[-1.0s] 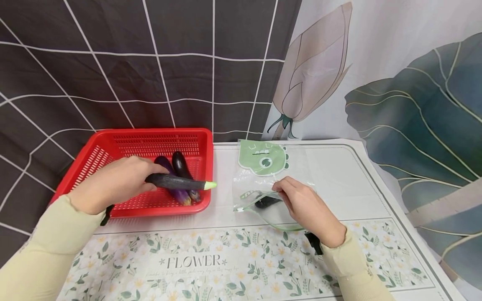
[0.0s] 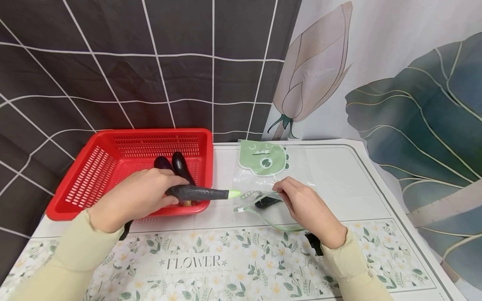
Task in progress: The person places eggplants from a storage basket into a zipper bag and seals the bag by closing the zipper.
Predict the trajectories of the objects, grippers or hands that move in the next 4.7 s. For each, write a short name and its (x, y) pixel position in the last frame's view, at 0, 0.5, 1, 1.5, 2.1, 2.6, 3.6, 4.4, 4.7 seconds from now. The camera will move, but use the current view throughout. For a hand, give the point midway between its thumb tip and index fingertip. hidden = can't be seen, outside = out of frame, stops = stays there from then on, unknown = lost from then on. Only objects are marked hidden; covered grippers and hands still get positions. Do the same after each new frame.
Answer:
dark eggplant with bright green stem: (200, 194) (212, 199) (223, 204) (231, 207) (239, 210) (243, 209) (251, 211) (258, 212) (260, 212)
left hand: (185, 198) (196, 203) (206, 206) (215, 208) (227, 212) (234, 211) (244, 213) (252, 213) (252, 212)

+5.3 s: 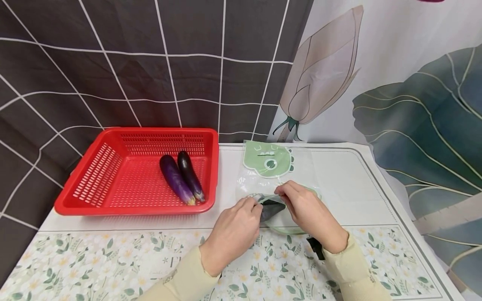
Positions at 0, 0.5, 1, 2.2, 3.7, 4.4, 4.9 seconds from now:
dark eggplant with bright green stem: (268, 212) (273, 211) (275, 211) stops
left hand: (259, 214) (265, 214) (267, 213) (269, 213) (271, 215) (268, 215) (266, 210)

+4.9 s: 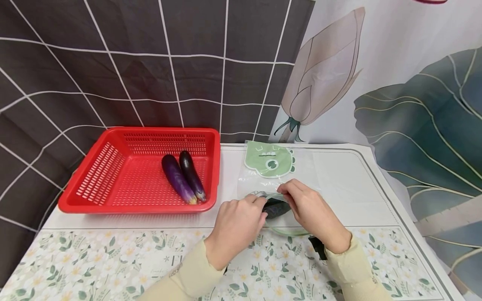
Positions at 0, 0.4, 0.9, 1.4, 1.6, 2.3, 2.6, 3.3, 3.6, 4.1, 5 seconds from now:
left hand: (267, 209) (261, 202) (243, 188) (227, 181) (222, 177) (204, 169) (199, 167) (183, 161) (178, 159) (177, 159) (176, 162)

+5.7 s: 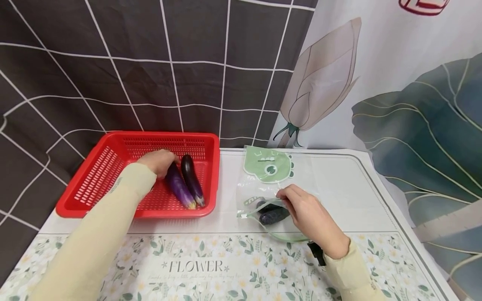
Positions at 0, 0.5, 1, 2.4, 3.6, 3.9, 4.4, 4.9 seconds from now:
purple eggplant with pale stem: (177, 184) (177, 184) (176, 184) (172, 184) (173, 176) (172, 176) (171, 174) (179, 171)
left hand: (173, 168) (173, 171) (169, 174) (162, 172) (161, 168) (159, 168) (157, 166) (163, 165)

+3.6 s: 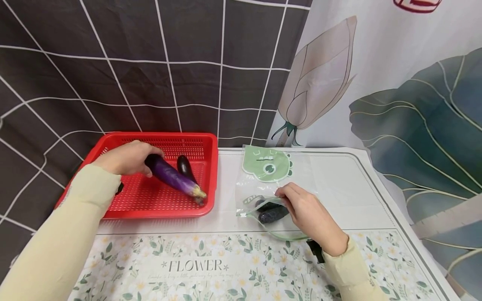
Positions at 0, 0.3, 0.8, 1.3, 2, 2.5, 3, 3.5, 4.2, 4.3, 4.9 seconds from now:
purple eggplant with pale stem: (172, 176) (171, 176) (169, 174) (177, 171) (196, 177) (207, 181) (216, 190) (223, 198) (227, 203) (228, 203) (237, 210)
left hand: (159, 168) (158, 169) (155, 166) (161, 165) (176, 169) (186, 174) (195, 183) (203, 190) (214, 198) (217, 198) (228, 207)

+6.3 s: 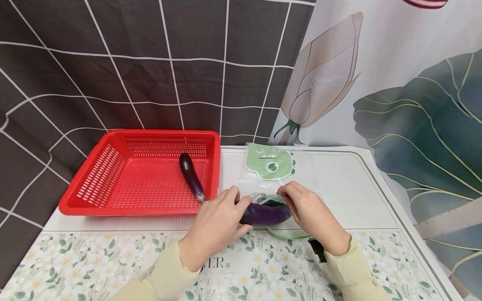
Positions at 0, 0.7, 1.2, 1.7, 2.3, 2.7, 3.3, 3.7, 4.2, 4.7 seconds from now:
purple eggplant with pale stem: (261, 215) (267, 213) (271, 213) (275, 214) (279, 213) (281, 213) (282, 213) stops
left hand: (253, 215) (262, 211) (262, 211) (269, 217) (270, 212) (272, 212) (275, 212) stops

